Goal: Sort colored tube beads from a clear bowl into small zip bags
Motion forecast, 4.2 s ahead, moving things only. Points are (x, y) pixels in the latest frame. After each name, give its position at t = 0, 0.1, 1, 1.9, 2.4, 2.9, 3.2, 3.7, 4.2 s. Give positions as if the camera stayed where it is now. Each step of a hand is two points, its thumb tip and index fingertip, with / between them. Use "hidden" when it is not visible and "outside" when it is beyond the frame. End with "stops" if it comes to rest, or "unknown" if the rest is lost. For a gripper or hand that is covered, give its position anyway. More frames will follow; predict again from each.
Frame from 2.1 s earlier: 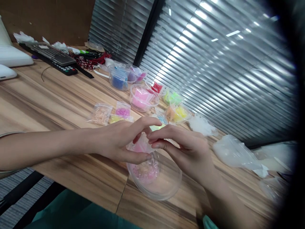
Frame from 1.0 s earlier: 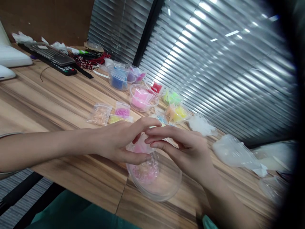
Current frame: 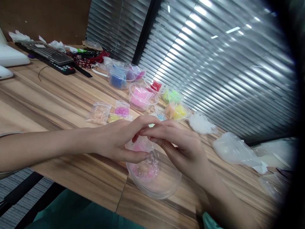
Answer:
small zip bag of pink beads: (141, 146) (141, 146) (140, 143) (143, 145) (143, 144) (143, 142) (142, 142) (143, 142) (144, 140)
clear plastic bowl of loose beads: (154, 172) (154, 172) (154, 165) (157, 170) stops
left hand: (145, 160)/(163, 126) (146, 159)/(164, 125) (141, 151)/(161, 120) (142, 155)/(162, 124) (147, 156)/(162, 120) (148, 154)/(159, 117) (146, 155)/(158, 118) (146, 156)/(159, 118) (148, 156)/(165, 113)
right hand: (154, 140)/(143, 137) (154, 139)/(143, 136) (150, 160)/(144, 162) (171, 141)/(164, 146) (154, 139)/(149, 141) (156, 137)/(146, 133) (155, 139)/(148, 136) (155, 138)/(149, 136) (156, 134)/(148, 130)

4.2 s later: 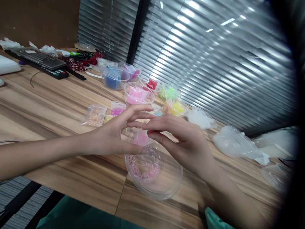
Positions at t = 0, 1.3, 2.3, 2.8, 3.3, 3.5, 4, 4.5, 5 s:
clear plastic bowl of loose beads: (153, 170) (153, 170) (153, 170) (153, 170) (155, 163) (153, 162) (153, 167) (154, 169) (154, 169)
left hand: (145, 156)/(158, 112) (144, 158)/(161, 116) (144, 158)/(160, 116) (143, 155)/(158, 115) (142, 150)/(153, 116) (143, 150)/(154, 114) (143, 144)/(152, 113) (142, 152)/(157, 117) (142, 163)/(162, 120)
right hand: (151, 134)/(142, 130) (154, 137)/(137, 130) (150, 137)/(141, 135) (166, 136)/(150, 138) (142, 165)/(137, 149) (143, 160)/(137, 161) (154, 151)/(146, 157) (158, 138)/(151, 138) (150, 136)/(148, 138)

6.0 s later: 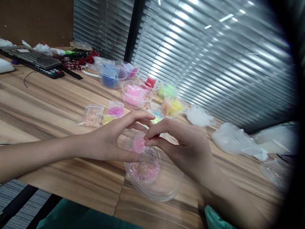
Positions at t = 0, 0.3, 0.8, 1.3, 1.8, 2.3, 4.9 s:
small zip bag of pink beads: (139, 143) (139, 144) (139, 144) (138, 144) (140, 144) (139, 144) (132, 136)
left hand: (141, 166)/(162, 121) (141, 167)/(162, 122) (140, 166)/(162, 120) (140, 166)/(161, 121) (141, 166)/(161, 121) (141, 165)/(161, 120) (139, 141)/(149, 115)
right hand: (152, 137)/(149, 142) (150, 137)/(150, 144) (149, 137)/(139, 134) (148, 137)/(140, 138) stops

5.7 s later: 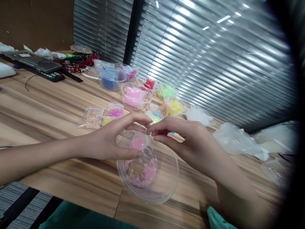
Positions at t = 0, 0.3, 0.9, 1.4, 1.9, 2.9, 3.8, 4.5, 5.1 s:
left hand: (140, 157)/(157, 124) (139, 160)/(158, 125) (139, 163)/(160, 126) stops
right hand: (155, 135)/(148, 133) (154, 137)/(150, 136) (151, 138)/(147, 141) (147, 139)/(143, 141) (144, 141)/(139, 141) (145, 144)/(136, 141) (156, 144)/(134, 133) (153, 143)/(134, 136) (148, 141)/(137, 138)

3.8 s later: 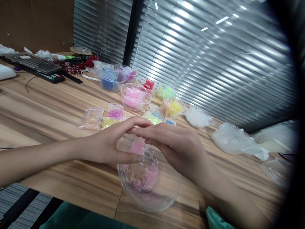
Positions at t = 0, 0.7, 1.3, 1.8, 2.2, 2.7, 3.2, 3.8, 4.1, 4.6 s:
right hand: (156, 144)/(133, 133) (152, 144)/(134, 137) (148, 142)/(137, 138) (150, 146)/(137, 145) (149, 147)/(136, 147) (151, 145)/(136, 146) (152, 145)/(137, 142) (151, 146)/(139, 142) (149, 148)/(134, 151) (144, 152)/(124, 150)

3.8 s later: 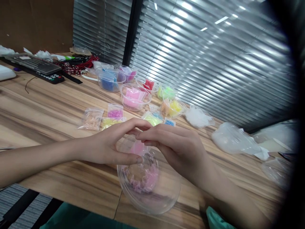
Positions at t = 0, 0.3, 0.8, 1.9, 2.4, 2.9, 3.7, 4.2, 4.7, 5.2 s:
right hand: (151, 146)/(139, 143) (149, 148)/(134, 151) (144, 152)/(124, 151) (153, 175)/(137, 169) (148, 169)/(143, 192) (158, 145)/(155, 153) (154, 144)/(142, 147) (150, 146)/(142, 150) (148, 144)/(137, 139) (146, 143)/(140, 144)

